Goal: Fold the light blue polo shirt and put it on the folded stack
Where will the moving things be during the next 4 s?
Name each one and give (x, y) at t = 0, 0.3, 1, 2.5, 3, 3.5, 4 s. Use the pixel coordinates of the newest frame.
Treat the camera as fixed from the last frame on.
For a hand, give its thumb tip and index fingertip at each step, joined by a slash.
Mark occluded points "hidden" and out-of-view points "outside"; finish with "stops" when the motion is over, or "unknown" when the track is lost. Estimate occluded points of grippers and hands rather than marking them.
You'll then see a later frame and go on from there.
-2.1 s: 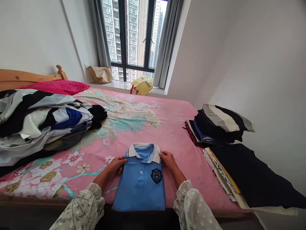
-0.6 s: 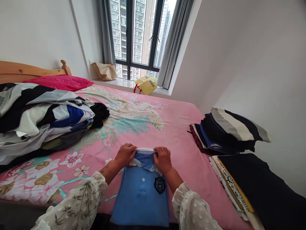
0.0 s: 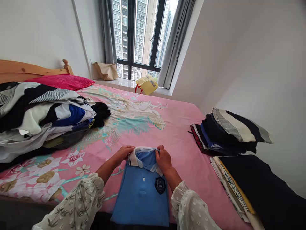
left hand: (135, 148)/(137, 149) (136, 149)/(134, 157) (134, 153)/(134, 143) (131, 166)/(123, 173) (127, 164)/(126, 169) (131, 166)/(125, 171) (131, 166)/(125, 171)
right hand: (158, 150)/(157, 150) (158, 151)/(157, 151) (158, 149)/(158, 147) (165, 173)/(168, 179) (166, 171)/(168, 176) (164, 169)/(167, 175) (167, 169)/(169, 173)

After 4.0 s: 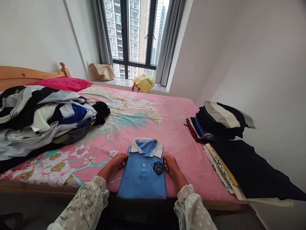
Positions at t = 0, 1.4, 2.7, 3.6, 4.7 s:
left hand: (131, 154)/(127, 159) (129, 161)/(125, 163) unknown
right hand: (163, 156)/(166, 159) (161, 161)/(166, 166) (162, 162)/(167, 168) (163, 183)/(169, 190) (165, 188)/(167, 197)

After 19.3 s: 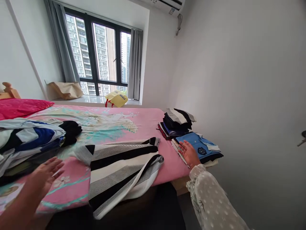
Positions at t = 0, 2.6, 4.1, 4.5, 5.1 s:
black and white striped T-shirt: (123, 169) hidden (141, 140) (135, 138) (122, 168)
right hand: (183, 143)/(182, 141) (166, 212)/(164, 213) (204, 111)/(204, 106) (173, 164)/(169, 157) outside

